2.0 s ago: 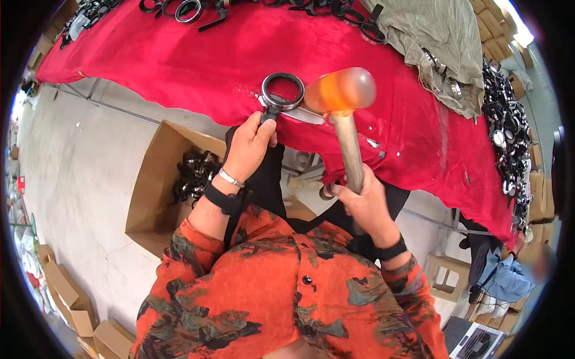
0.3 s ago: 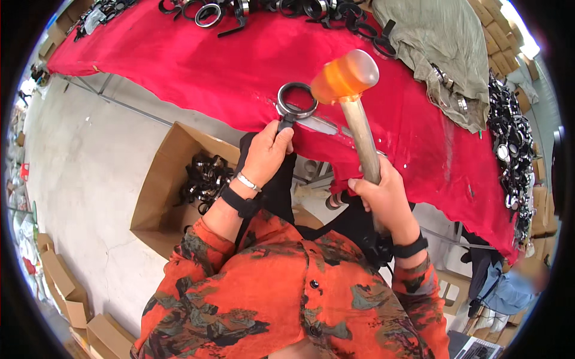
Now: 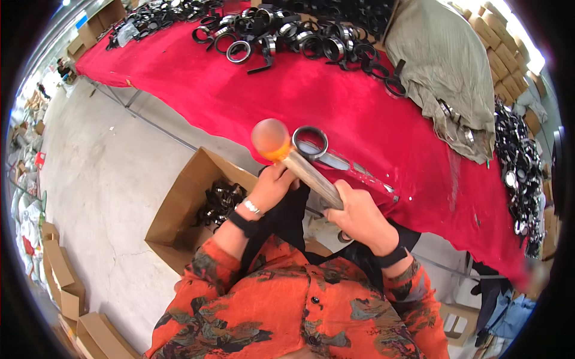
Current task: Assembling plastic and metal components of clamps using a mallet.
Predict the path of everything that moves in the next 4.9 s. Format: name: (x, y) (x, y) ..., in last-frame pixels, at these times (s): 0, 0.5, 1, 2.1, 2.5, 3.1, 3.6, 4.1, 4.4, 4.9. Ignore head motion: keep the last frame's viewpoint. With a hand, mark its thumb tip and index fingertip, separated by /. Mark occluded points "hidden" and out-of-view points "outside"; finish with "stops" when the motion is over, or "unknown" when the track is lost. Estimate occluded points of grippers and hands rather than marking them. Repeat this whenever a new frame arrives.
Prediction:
orange mallet with wooden handle: (289, 157) (366, 162) (362, 166) (362, 107) (323, 125) (361, 183) (381, 150) (394, 107) (367, 108) (342, 125)
black clamp with metal ring: (268, 49) (268, 49) (296, 87) (320, 147) (317, 146) (322, 142) stops
left hand: (294, 167)/(294, 173) (254, 83)/(245, 79) (271, 108)/(267, 110) (304, 169)/(303, 179) (304, 167)/(302, 178) (307, 164)/(305, 175) (305, 167)/(304, 178) (311, 167)/(309, 180) (312, 169)/(308, 178) (315, 170)/(311, 179)
right hand: (330, 212)/(338, 197) (364, 222)/(371, 216) (361, 225)/(367, 218) (366, 177)/(376, 173) (356, 193)/(370, 179) (358, 230)/(367, 223) (363, 223)/(373, 215) (373, 183)/(384, 178) (369, 179)/(383, 171) (360, 179)/(373, 170)

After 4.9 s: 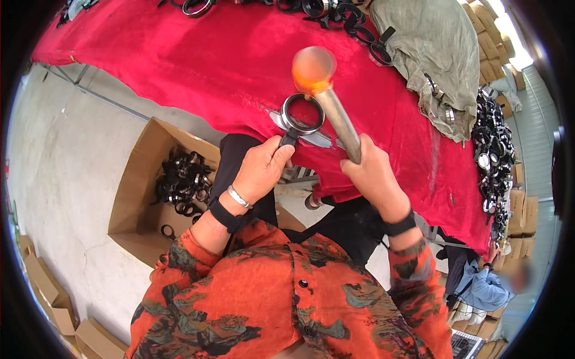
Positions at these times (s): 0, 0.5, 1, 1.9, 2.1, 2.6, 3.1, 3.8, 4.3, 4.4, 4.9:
orange mallet with wooden handle: (325, 94) (303, 91) (380, 151) (364, 153) (363, 161) (360, 170) (352, 155) (353, 161) (352, 162) (349, 162) (358, 156)
black clamp with metal ring: (302, 115) (303, 116) (305, 113) (188, 158) hidden hidden hidden hidden hidden hidden hidden
black clamp with metal ring: (198, 6) (198, 6) (198, 6) (198, 6) (198, 6) (246, 36) (326, 55) (340, 60) (355, 56) (354, 48) (319, 109)
left hand: (292, 147)/(285, 155) (290, 147)/(281, 155) (290, 142)/(287, 147) (180, 164)/(168, 162) (203, 60)/(191, 55) (249, 59)/(245, 58) (281, 48)/(282, 44) (333, 53)/(333, 48) (331, 53)/(338, 45) (328, 52)/(332, 42) (288, 132)/(285, 131)
right hand: (344, 157)/(358, 147) (352, 162)/(362, 147) (354, 211)/(362, 204) (343, 210)/(350, 201) (344, 214)/(352, 205) (341, 217)/(349, 206) (337, 211)/(342, 200) (335, 217)/(340, 204) (334, 218)/(339, 203) (333, 218)/(340, 204) (341, 219)/(344, 205)

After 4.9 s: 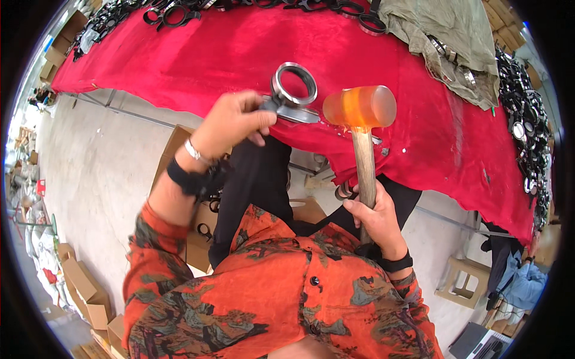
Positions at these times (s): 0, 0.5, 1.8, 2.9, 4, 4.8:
orange mallet with wooden handle: (361, 131) (388, 98) (340, 77) (259, 124) (353, 91) (358, 124)
black clamp with metal ring: (294, 85) (289, 97) (285, 104) (283, 94) (286, 95) (276, 106)
left hand: (272, 114)/(273, 114) (274, 124)/(278, 137) (271, 130)/(273, 142) (274, 125)/(276, 133) (278, 126)/(277, 138) (263, 138)/(256, 132)
right hand: (347, 202)/(354, 187) (357, 191)/(376, 179) (350, 142)/(364, 137) (320, 167)/(330, 149) (359, 165)/(369, 152) (345, 206)/(354, 191)

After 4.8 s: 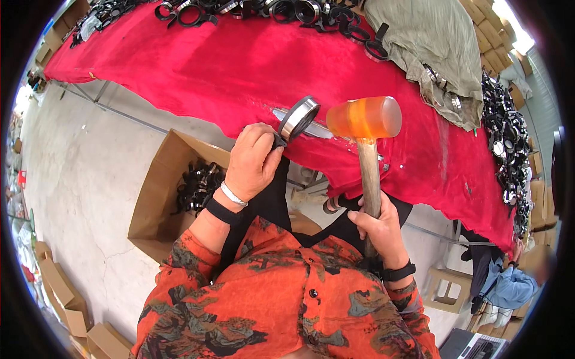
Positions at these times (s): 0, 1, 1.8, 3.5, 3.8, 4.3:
orange mallet with wooden handle: (366, 142) (358, 132) (361, 147) (367, 146) stops
black clamp with metal ring: (358, 34) (358, 34) (343, 36) (272, 51) (271, 56) (304, 84)
black ring clamp with handle: (376, 50) (376, 50) (348, 62) (334, 40) stops
left hand: (279, 149)/(274, 142) (250, 101)/(245, 93) (336, 73)/(338, 57) (255, 63)/(262, 48) (264, 69)/(260, 60) (286, 61)/(302, 51)
right hand: (353, 215)/(359, 202) (363, 194)/(370, 189) (366, 203)/(366, 198) (358, 209)/(360, 200) stops

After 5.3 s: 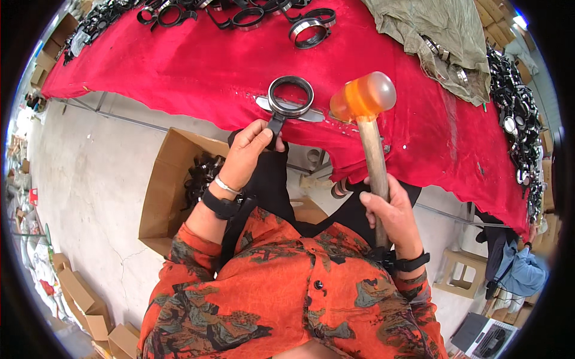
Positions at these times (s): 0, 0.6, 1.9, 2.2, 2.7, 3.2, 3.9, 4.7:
orange mallet with wooden handle: (367, 122) (358, 89) (350, 107) (371, 110) (262, 123) (307, 43) (366, 65) (351, 120)
left hand: (269, 126)/(279, 134) (276, 129)/(276, 139) (270, 132)/(274, 144) (269, 129)/(272, 142) (279, 126)/(279, 136) (277, 129)/(273, 142) (273, 126)/(275, 138) (296, 69)/(300, 60)
right hand: (363, 195)/(366, 187) (353, 189)/(368, 175) (346, 174)/(355, 168) (350, 183)/(365, 175) (316, 168)/(333, 150) (325, 118)/(346, 117) (366, 143)/(378, 140) (352, 188)/(355, 180)

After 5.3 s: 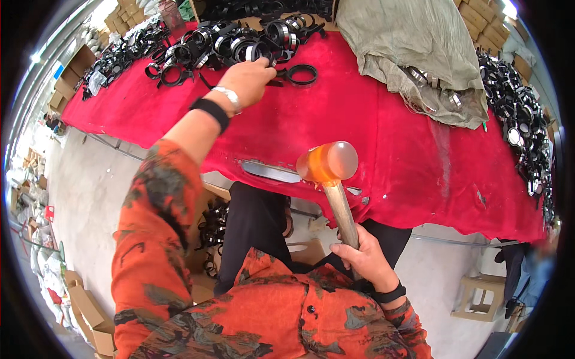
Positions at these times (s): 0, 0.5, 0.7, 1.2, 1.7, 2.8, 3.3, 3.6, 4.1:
orange mallet with wooden handle: (332, 184) (334, 178) (332, 177) (331, 159) (319, 134) (318, 118) (341, 133) (314, 141) (252, 135)
black clamp with metal ring: (263, 59) (279, 120) (286, 122) (272, 156) (270, 155) (266, 157) (262, 156) stops
left hand: (259, 82)/(264, 80) (280, 153)/(281, 146) (279, 146)/(268, 144) (260, 181)/(264, 191) (263, 179)/(266, 189) (256, 182)/(257, 192) (254, 181)/(258, 192) (256, 180)/(260, 191) (261, 179)/(262, 188)
right hand: (333, 246)/(337, 237) (330, 244)/(334, 228) (328, 245)/(334, 231) (331, 238)/(342, 229) (319, 233)/(336, 219) (328, 184)/(342, 189) (326, 220)/(339, 216) (314, 232)/(335, 223) (279, 208)/(308, 192)

